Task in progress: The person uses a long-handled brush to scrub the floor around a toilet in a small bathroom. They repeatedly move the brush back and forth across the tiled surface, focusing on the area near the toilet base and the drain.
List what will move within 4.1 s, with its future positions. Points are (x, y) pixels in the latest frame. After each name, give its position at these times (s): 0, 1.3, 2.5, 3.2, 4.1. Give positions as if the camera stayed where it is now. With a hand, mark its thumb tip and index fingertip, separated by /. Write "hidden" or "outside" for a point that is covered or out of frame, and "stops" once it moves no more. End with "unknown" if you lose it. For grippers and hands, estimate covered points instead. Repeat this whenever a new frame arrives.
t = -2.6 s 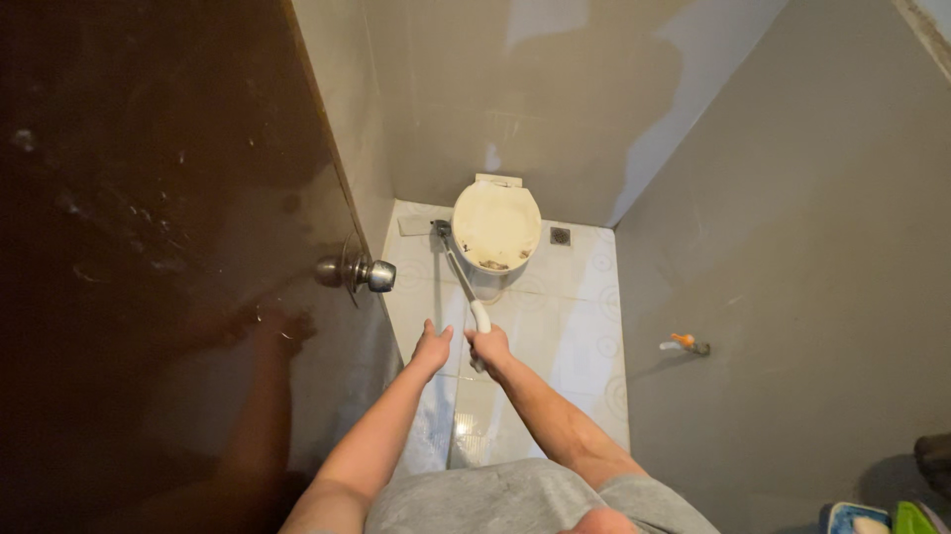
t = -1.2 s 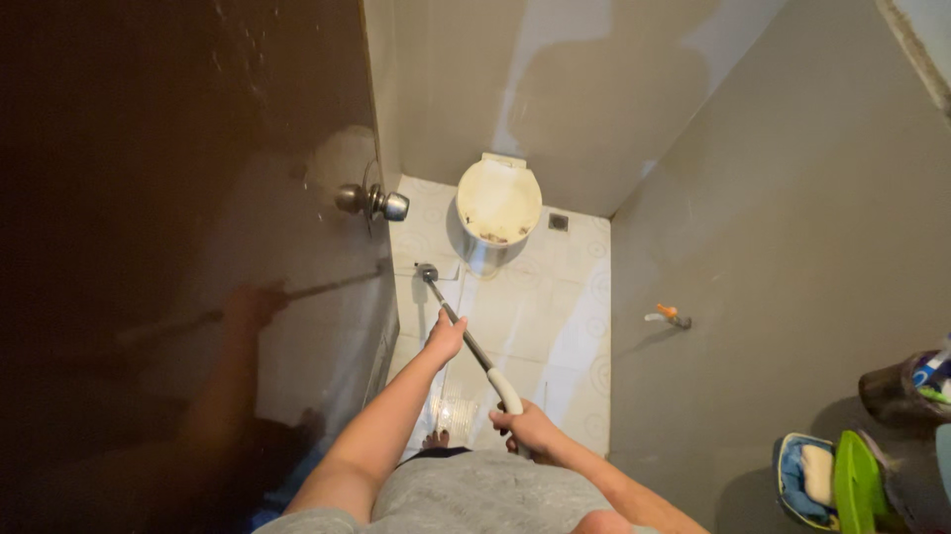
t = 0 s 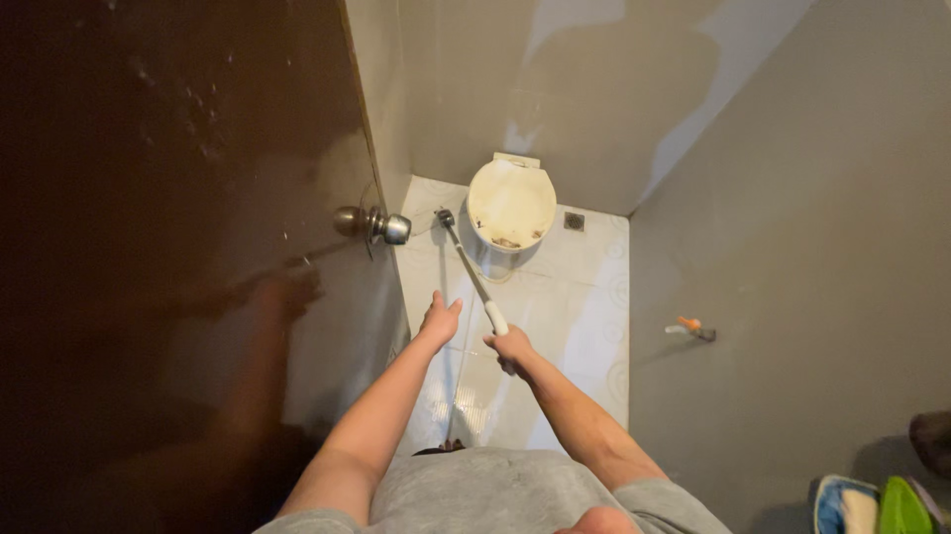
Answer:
long-handled flat mop with white grip: (474, 277) (476, 420) (484, 389) (507, 413) (461, 374)
left hand: (460, 301)/(434, 289) (471, 418)/(443, 396) (513, 397)/(486, 369) (488, 419)/(469, 377) (437, 431)/(407, 392)
right hand: (485, 339)/(494, 338) (487, 513)/(498, 511) (494, 463)/(504, 462) (547, 511)/(560, 496) (460, 428)/(477, 426)

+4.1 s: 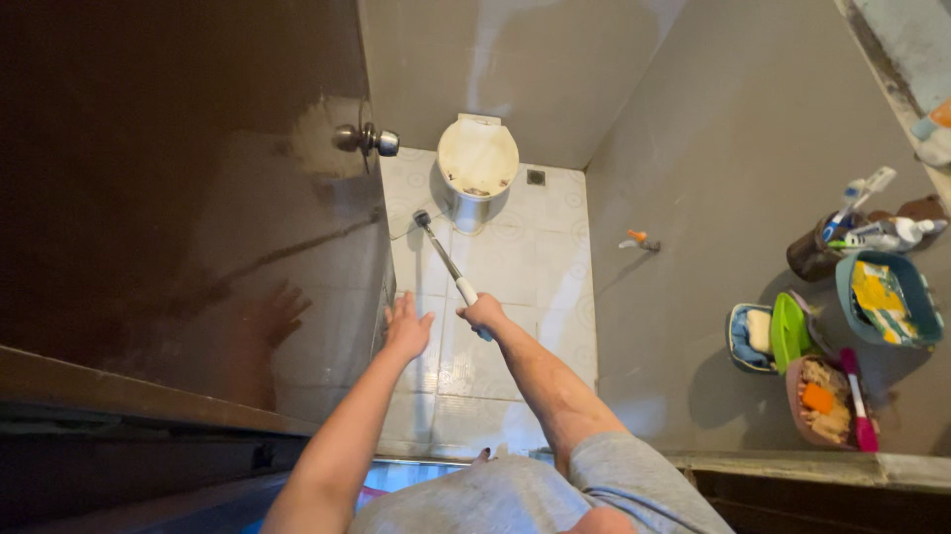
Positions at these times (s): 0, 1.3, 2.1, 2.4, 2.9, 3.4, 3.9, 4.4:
long-handled flat mop with white grip: (450, 267) (475, 332) (500, 352) (549, 429) (499, 356) (502, 333) (534, 436) (516, 358)
left hand: (435, 310)/(406, 284) (465, 334)/(443, 307) (458, 345)/(435, 315) (482, 370)/(461, 337) (493, 358)/(471, 328) (485, 360)/(463, 331) (492, 391)/(471, 356) (473, 373)/(450, 342)
right hand: (454, 310)/(468, 309) (516, 428)/(517, 413) (566, 436)/(559, 422) outside/(625, 532) (516, 448)/(520, 437) (517, 396)/(530, 388) outside/(575, 533) (502, 417)/(509, 428)

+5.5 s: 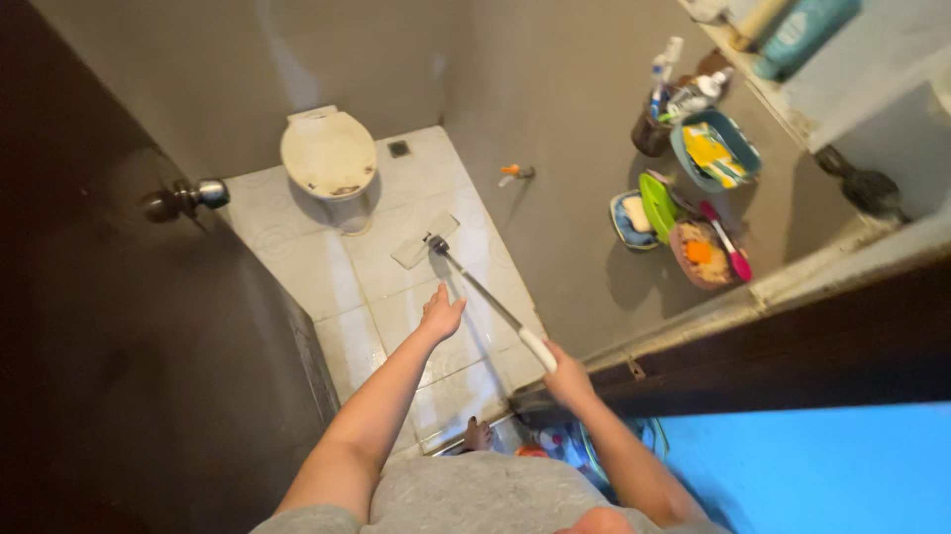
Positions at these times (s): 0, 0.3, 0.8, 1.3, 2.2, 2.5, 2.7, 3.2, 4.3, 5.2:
long-handled flat mop with white grip: (490, 298) (482, 332) (465, 231) (472, 230) (478, 278) (466, 228) (469, 222) (472, 313) (424, 256) (430, 294)
left hand: (466, 298)/(440, 281) (465, 306)/(441, 287) (421, 279)/(395, 266) (415, 281)/(387, 270) (474, 281)/(450, 266) (436, 273)/(410, 263) (427, 278)/(402, 269) (449, 292)/(426, 279) (401, 291)/(373, 282) (413, 288)/(386, 278)
right hand: (550, 375)/(546, 340) (509, 415)/(516, 380) (475, 285)/(487, 254) (495, 281)/(498, 254) (482, 343)/(487, 328) (468, 271)/(472, 274) (474, 264)/(477, 266) (501, 392)/(504, 384) (440, 326)/(442, 315) (456, 369)/(459, 358)

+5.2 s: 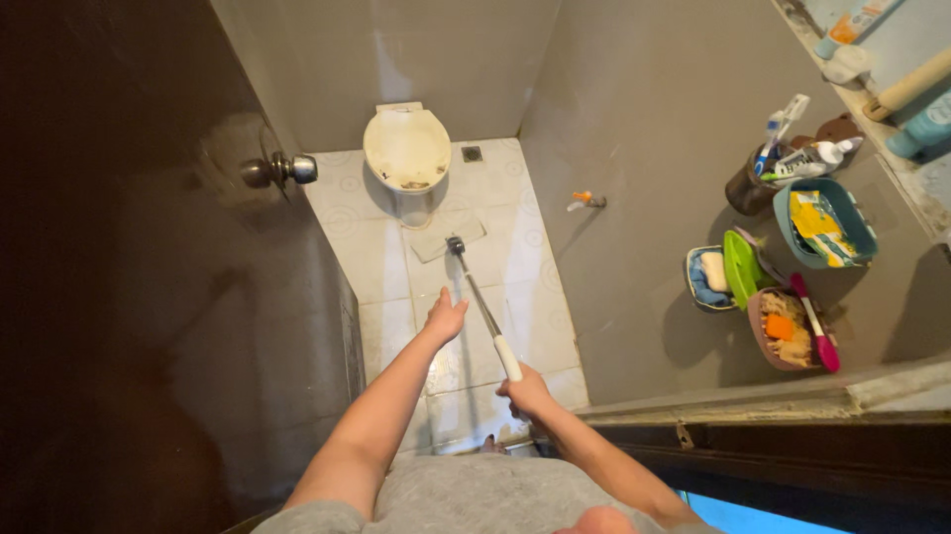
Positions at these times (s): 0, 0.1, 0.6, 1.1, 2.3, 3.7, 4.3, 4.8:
long-handled flat mop with white grip: (484, 310) (477, 295) (491, 303) (484, 313) (519, 297) (440, 208) (445, 234) (457, 234)
left hand: (467, 299)/(442, 284) (463, 301)/(436, 286) (475, 306)/(449, 291) (483, 318)/(458, 303) (544, 321)/(522, 291) (470, 232)/(447, 216) (475, 272)/(459, 247) (484, 268)/(462, 255)
right hand: (499, 390)/(503, 380) (492, 373)/(497, 363) (514, 389)/(519, 380) (495, 399)/(502, 392) (565, 468)/(562, 438) (453, 288)/(468, 244) (456, 327)/(470, 282) (476, 328)/(482, 277)

